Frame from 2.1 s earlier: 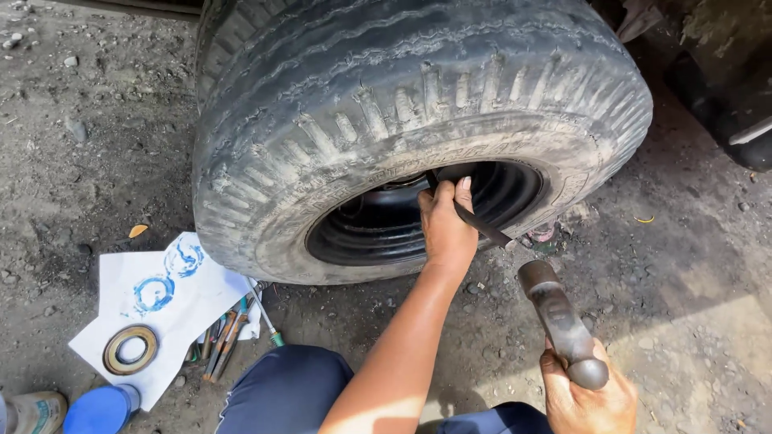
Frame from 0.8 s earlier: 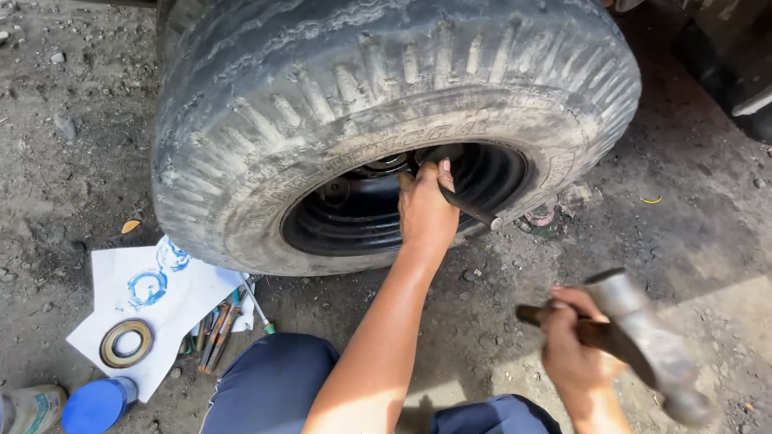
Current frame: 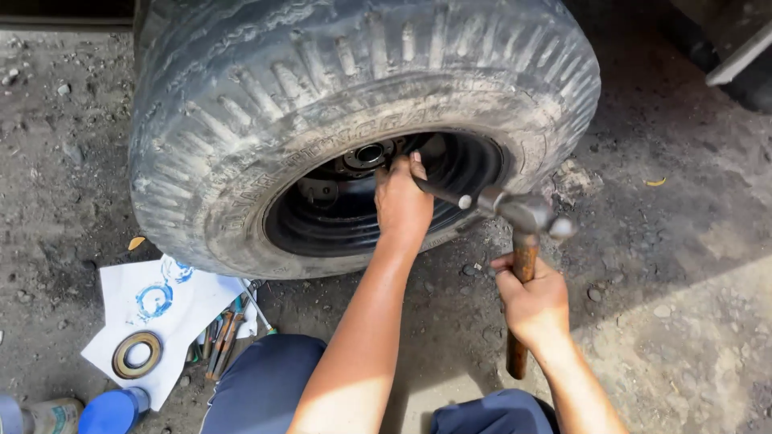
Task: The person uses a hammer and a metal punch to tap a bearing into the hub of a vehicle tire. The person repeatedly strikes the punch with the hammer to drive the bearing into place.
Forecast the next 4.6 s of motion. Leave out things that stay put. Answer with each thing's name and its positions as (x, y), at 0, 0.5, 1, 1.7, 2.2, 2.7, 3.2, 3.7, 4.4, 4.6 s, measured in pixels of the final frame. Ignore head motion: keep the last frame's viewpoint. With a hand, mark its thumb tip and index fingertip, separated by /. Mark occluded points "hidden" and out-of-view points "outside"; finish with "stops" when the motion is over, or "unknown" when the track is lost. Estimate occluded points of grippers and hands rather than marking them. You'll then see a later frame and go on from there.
ball-peen hammer with orange handle: (523, 268) (568, 269) (531, 273) (511, 292) (533, 298) (523, 309) (495, 290) (501, 295) (484, 302) (506, 302)
dark metal punch: (429, 188) (434, 176) (429, 201) (437, 201) (432, 196) (435, 198) (429, 199) stops
left hand: (418, 154)/(413, 169) (416, 155)/(411, 170) (426, 174)/(411, 184) (429, 174)/(413, 185) (426, 169)/(410, 182) (426, 171)/(410, 182) (424, 174)/(408, 183) (421, 173)/(406, 181) stops
right hand: (509, 275)/(498, 263) (531, 271)/(519, 263) (512, 274)/(510, 264) (499, 275)/(496, 270) (516, 279)/(513, 274) (500, 286)/(494, 277) (486, 283)/(480, 276) (487, 284)/(483, 278) (477, 288)/(474, 281) (497, 284)/(495, 280)

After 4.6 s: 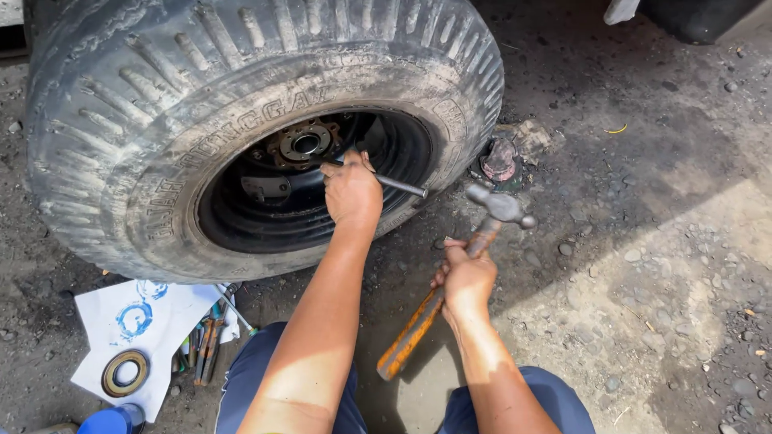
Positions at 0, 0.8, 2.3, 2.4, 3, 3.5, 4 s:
ball-peen hammer with orange handle: (460, 265) (466, 268) (444, 270) (450, 268) (452, 233) (448, 224) (419, 259)
dark metal punch: (379, 177) (376, 181) (375, 183) (372, 181) (337, 207) (282, 189) (295, 186)
left hand: (363, 155)/(352, 166) (363, 159)/(351, 167) (361, 162)/(349, 168) (361, 162)/(348, 169) (329, 160)/(335, 178) (283, 149)/(306, 159) (293, 153)/(305, 151)
right hand: (449, 250)/(447, 246) (448, 253)/(446, 247) (428, 258)/(426, 255) (438, 251)/(437, 248) (435, 216)/(435, 208) (429, 209)/(431, 202) (396, 272)/(403, 245)

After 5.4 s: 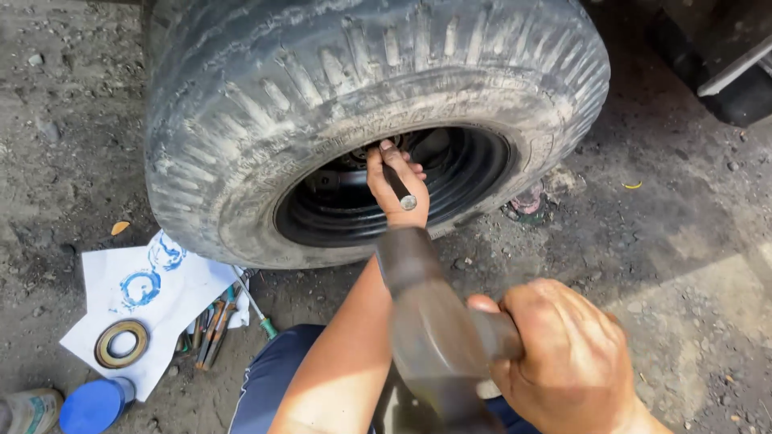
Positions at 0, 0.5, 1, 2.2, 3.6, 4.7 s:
ball-peen hammer with orange handle: (501, 338) (510, 261) (545, 281) (530, 259) (560, 280) (603, 294)
dark metal punch: (396, 180) (406, 175) (443, 178) (437, 177) (454, 184) (447, 190)
left hand: (385, 148)/(398, 150) (392, 143)/(406, 160) (420, 142)/(424, 158) (414, 144)/(419, 151) (439, 154)/(432, 164) (435, 156)/(425, 167)
right hand: (480, 311)/(510, 315) (486, 270)/(519, 277) (526, 292)/(554, 307) (521, 258)/(528, 258) (538, 262)/(534, 286) (559, 257)/(539, 278)

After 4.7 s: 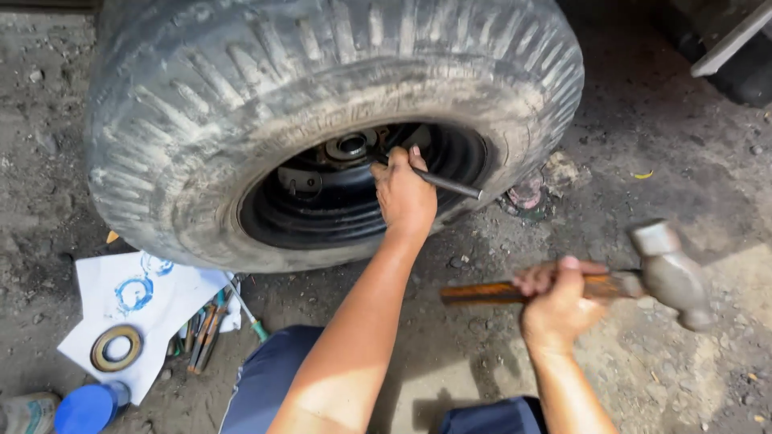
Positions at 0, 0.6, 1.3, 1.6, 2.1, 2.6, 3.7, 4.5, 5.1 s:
ball-peen hammer with orange handle: (591, 287) (512, 270) (527, 288) (546, 284) (516, 283) (481, 249) (291, 374) (395, 273) (440, 336)
dark metal punch: (432, 178) (425, 177) (432, 174) (428, 180) (424, 182) (318, 189) (312, 190) (330, 174) (352, 172)
left hand: (417, 143)/(409, 155) (416, 149)/(407, 159) (416, 151)/(405, 159) (417, 150)/(405, 158) (421, 155)/(404, 163) (332, 144)/(344, 154) (334, 160)/(343, 156) (344, 156)/(353, 148) (355, 147)/(360, 138)
right hand: (546, 248)/(524, 270) (501, 252)/(497, 268) (500, 259)/(496, 277) (531, 253)/(525, 272) (511, 251)/(512, 266) (473, 221)/(476, 236) (277, 334)/(278, 356) (334, 279)/(332, 271) (398, 339)/(409, 302)

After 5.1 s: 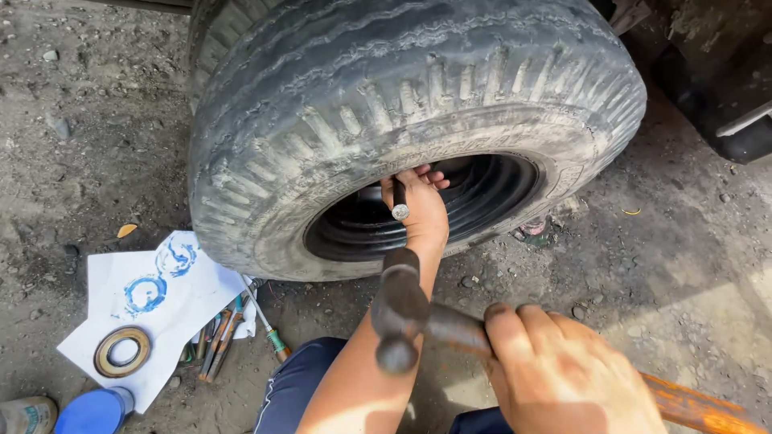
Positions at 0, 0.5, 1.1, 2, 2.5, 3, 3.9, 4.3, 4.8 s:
ball-peen hammer with orange handle: (531, 359) (492, 394) (558, 320) (552, 279) (595, 287) (668, 303) (645, 300) (634, 299) (543, 292)
dark metal punch: (399, 197) (406, 202) (471, 206) (469, 194) (477, 190) (474, 194) (477, 187) (472, 193) (469, 195)
left hand: (405, 174)/(411, 166) (409, 171)/(413, 166) (449, 160)/(451, 179) (460, 161)/(461, 171) (449, 159)/(452, 160) (454, 158)/(452, 165) (457, 162)/(450, 172) (458, 171)/(447, 180) (454, 170)/(443, 179)
right hand: (485, 361)/(497, 327) (458, 345)/(487, 364) (543, 325)/(569, 321) (536, 285)/(557, 294) (562, 284)/(563, 280) (624, 270)/(624, 292) (593, 271)/(582, 290) (606, 278)/(597, 289) (530, 274)/(527, 284)

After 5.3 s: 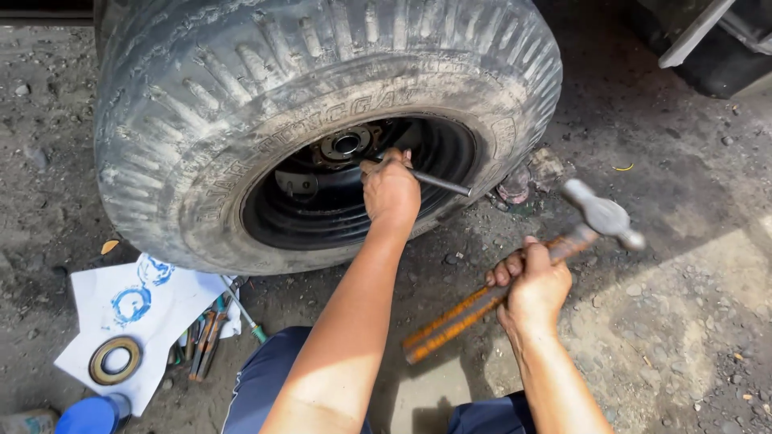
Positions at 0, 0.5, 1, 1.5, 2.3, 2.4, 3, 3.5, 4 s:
ball-peen hammer with orange handle: (531, 268) (488, 289) (453, 287) (470, 293) (487, 254) (484, 249) (491, 243) (429, 334) (411, 310)
dark metal punch: (422, 176) (425, 175) (407, 182) (414, 181) (351, 187) (334, 183) (324, 178) (349, 174) (359, 175)
left hand: (408, 147)/(399, 158) (406, 149)/(398, 159) (404, 163)/(394, 169) (397, 159)/(387, 168) (359, 137)/(372, 156) (347, 135)/(361, 152) (334, 138)/(346, 146) (350, 144)/(359, 140) (355, 143)/(362, 143)
right hand: (520, 232)/(519, 248) (494, 247)/(498, 260) (442, 253)/(449, 267) (467, 252)/(474, 265) (494, 214)/(498, 226) (486, 211)/(489, 223) (486, 211)/(488, 225) (402, 292)/(434, 293) (410, 276)/(427, 286)

